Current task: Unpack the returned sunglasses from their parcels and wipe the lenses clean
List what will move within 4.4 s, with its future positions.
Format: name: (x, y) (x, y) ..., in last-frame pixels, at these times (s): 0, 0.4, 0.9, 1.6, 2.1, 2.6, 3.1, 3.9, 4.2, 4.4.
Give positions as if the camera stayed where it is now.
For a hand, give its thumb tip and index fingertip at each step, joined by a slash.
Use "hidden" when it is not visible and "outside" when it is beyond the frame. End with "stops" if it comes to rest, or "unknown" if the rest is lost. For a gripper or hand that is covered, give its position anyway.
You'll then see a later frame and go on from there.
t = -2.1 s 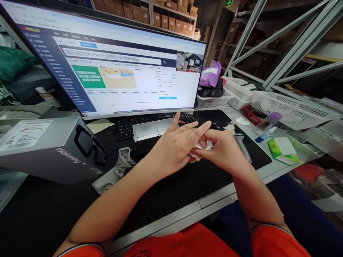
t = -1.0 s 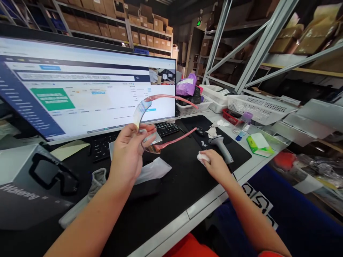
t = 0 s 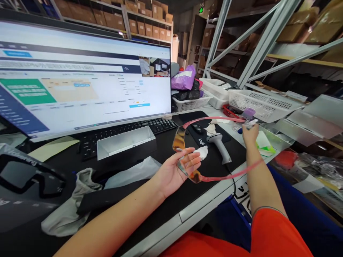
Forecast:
red-framed sunglasses with mirrored lens: (184, 153) (176, 151) (176, 149) (183, 157) (181, 153) (167, 140) (177, 137) (169, 153) stops
crumpled white tissue: (202, 152) (202, 152) (202, 152) (202, 152) (202, 152) (202, 152) (202, 152) (205, 151) (179, 146) (172, 154)
small spray bottle with blue liquid: (250, 124) (223, 173) (204, 187) (205, 161) (215, 190) (231, 158) (241, 137) stops
left hand: (186, 152)/(192, 150) (181, 148)/(192, 142) (179, 146)/(191, 142) (185, 153)/(197, 152) (185, 151)/(194, 149) (173, 138)/(173, 134) (176, 146)/(171, 133) (174, 149)/(181, 143) (174, 150)/(180, 140) (175, 148)/(179, 143)
right hand: (244, 120)/(250, 123) (216, 180)/(214, 150) (209, 189)/(186, 167) (205, 160)/(201, 138) (211, 192)/(198, 174) unknown

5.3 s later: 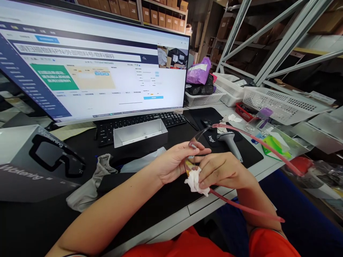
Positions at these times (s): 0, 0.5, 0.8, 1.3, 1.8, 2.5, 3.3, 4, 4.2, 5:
red-framed sunglasses with mirrored lens: (191, 153) (187, 153) (192, 156) (185, 152) (189, 149) (191, 154) (190, 153) (211, 157) (208, 158) (209, 158)
crumpled white tissue: (196, 181) (184, 163) (197, 181) (188, 161) (224, 143) (196, 142) (208, 172) (226, 168) (208, 160) (218, 151)
left hand: (201, 150)/(201, 147) (197, 147)/(198, 144) (202, 153)/(201, 147) (195, 145)/(196, 139) (194, 143)/(201, 144) (201, 150)/(203, 152) (200, 153)/(200, 141) (196, 156)/(205, 143) (194, 155)/(202, 144) (192, 154)/(201, 146)
right hand: (206, 184)/(198, 190) (193, 166)/(184, 173) (204, 181)/(198, 190) (193, 163)/(186, 167) (230, 149)/(229, 148) (201, 149)/(200, 136) (214, 172)/(217, 162) (233, 168)/(230, 160) (212, 160)/(207, 150) (221, 154)/(219, 148)

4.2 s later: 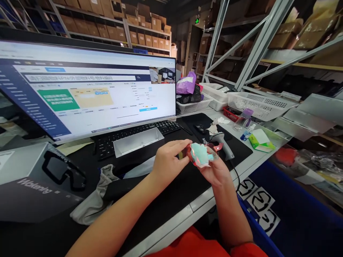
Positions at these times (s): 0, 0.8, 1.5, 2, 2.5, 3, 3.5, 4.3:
red-framed sunglasses with mirrored lens: (200, 153) (201, 154) (203, 152) (203, 152) (197, 151) (188, 150) (195, 149) (197, 145)
crumpled white tissue: (201, 155) (208, 147) (201, 152) (218, 164) (205, 144) (196, 141) (205, 134) (191, 147)
left hand: (188, 153)/(194, 143) (187, 152)/(193, 144) (186, 152)/(193, 144) (185, 152)/(191, 142) (184, 151)/(189, 143) (183, 148)/(188, 142) (182, 148)/(187, 142) (181, 147)/(187, 139)
right hand: (203, 155)/(199, 148) (209, 148)/(209, 145) (206, 150)/(207, 148) (223, 164)/(222, 160) (210, 155)/(205, 153) (201, 148)/(194, 144) (204, 142)/(199, 139) (193, 157)/(185, 156)

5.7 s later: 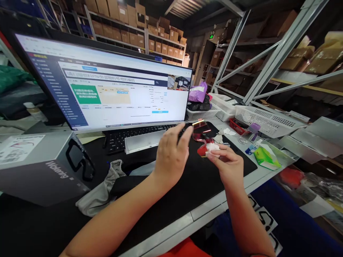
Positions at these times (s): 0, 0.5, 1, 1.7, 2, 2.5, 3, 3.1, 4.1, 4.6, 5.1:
red-framed sunglasses with mirrored lens: (202, 137) (197, 138) (210, 139) (200, 137) (202, 144) (192, 140) (188, 136) (188, 135) (191, 139) (192, 134) (176, 124)
crumpled white tissue: (212, 148) (200, 153) (209, 153) (208, 143) (214, 144) (240, 127) (226, 132) hidden hidden hidden hidden
fresh white tissue sheet: (269, 151) (269, 151) (269, 151) (269, 151) (269, 151) (269, 151) (269, 151) (269, 151) hidden hidden (215, 109)
left hand: (187, 145)/(195, 131) (196, 159)/(195, 146) (193, 155)/(204, 149) (195, 150)/(194, 145) (194, 149)/(196, 151) (187, 144)/(185, 146) (183, 140)/(181, 142) (184, 140)/(182, 142) (187, 145)/(184, 147) (186, 147)/(180, 149) (170, 133)/(169, 135)
right hand: (206, 156)/(210, 153) (194, 163)/(199, 158) (205, 159)/(213, 161) (206, 147)/(215, 153) (214, 145)/(219, 150) (236, 124)/(239, 126) (223, 129)/(225, 127) (224, 128)/(226, 126) unknown

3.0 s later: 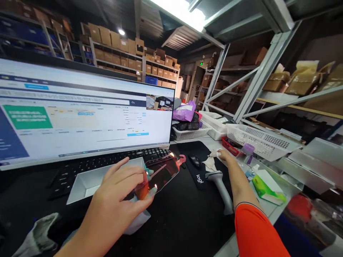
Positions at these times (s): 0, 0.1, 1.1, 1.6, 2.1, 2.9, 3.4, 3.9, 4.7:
red-framed sunglasses with mirrored lens: (158, 177) (158, 176) (162, 182) (159, 179) (132, 165) (121, 163) (125, 164) (133, 170) (163, 197)
fresh white tissue sheet: (269, 181) (269, 181) hidden hidden (191, 140) (135, 162) (139, 157) (153, 167) (182, 168)
left hand: (148, 185)/(144, 191) (150, 185)/(146, 190) (154, 192)/(148, 198) (151, 200)/(135, 209) (122, 179)/(118, 185) (118, 177)/(116, 181) (122, 177)/(118, 179) (132, 181)/(128, 185) (159, 203)/(156, 206)

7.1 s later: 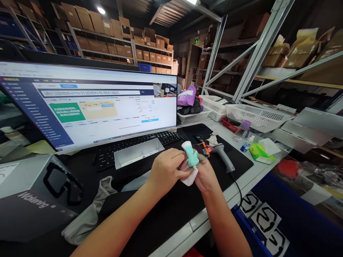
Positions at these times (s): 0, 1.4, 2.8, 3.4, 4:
red-framed sunglasses with mirrored lens: (193, 160) (194, 159) (197, 162) (202, 165) (201, 164)
fresh white tissue sheet: (190, 162) (190, 152) (199, 161) (212, 165) (210, 169)
left hand: (190, 164)/(184, 168) (191, 167)/(183, 174) (190, 168)/(188, 170) (196, 171)/(192, 170) (195, 172)/(192, 171)
right hand: (188, 160)/(188, 155) (191, 150)/(191, 151) (197, 158)/(201, 156) (209, 158)/(211, 158) (208, 160)/(211, 161)

